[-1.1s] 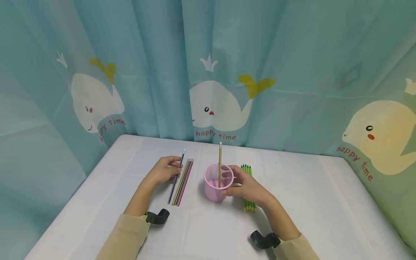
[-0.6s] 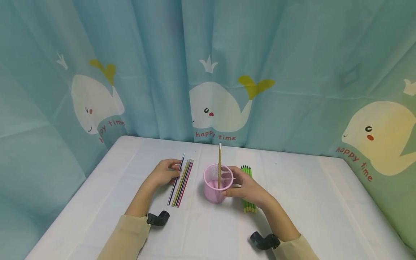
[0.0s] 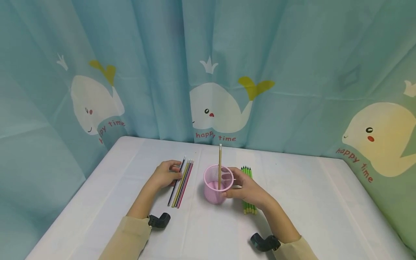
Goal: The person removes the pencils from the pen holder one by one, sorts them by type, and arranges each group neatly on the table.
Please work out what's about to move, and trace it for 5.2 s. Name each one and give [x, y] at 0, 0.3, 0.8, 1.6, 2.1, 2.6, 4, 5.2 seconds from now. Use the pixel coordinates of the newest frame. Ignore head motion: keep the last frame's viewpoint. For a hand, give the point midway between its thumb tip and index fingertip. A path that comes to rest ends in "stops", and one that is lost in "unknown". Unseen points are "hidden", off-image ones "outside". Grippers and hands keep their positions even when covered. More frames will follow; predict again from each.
yellow striped pencil: [220, 169] [220, 169] [220, 169] [220, 169] [220, 169] [220, 169] [210, 163] [202, 155]
left hand: [181, 169] [181, 170] [183, 167] [203, 160] [205, 159] [221, 174] [212, 162] [201, 152]

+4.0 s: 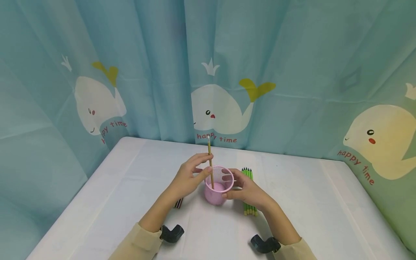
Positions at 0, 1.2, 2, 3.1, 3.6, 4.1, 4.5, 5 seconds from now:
yellow striped pencil: [211, 164] [202, 156] [197, 152] [193, 155] [190, 156] [183, 156] [182, 161] [181, 169]
left hand: [213, 163] [202, 153] [196, 149] [194, 151] [192, 146] [184, 145] [183, 148] [184, 155]

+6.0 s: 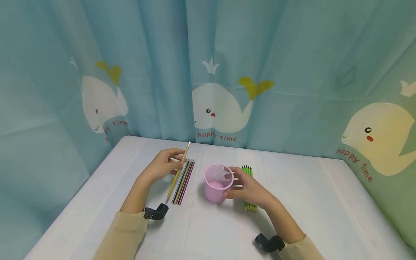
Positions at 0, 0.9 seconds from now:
yellow striped pencil: [178, 172] [176, 181]
left hand: [183, 158] [181, 169]

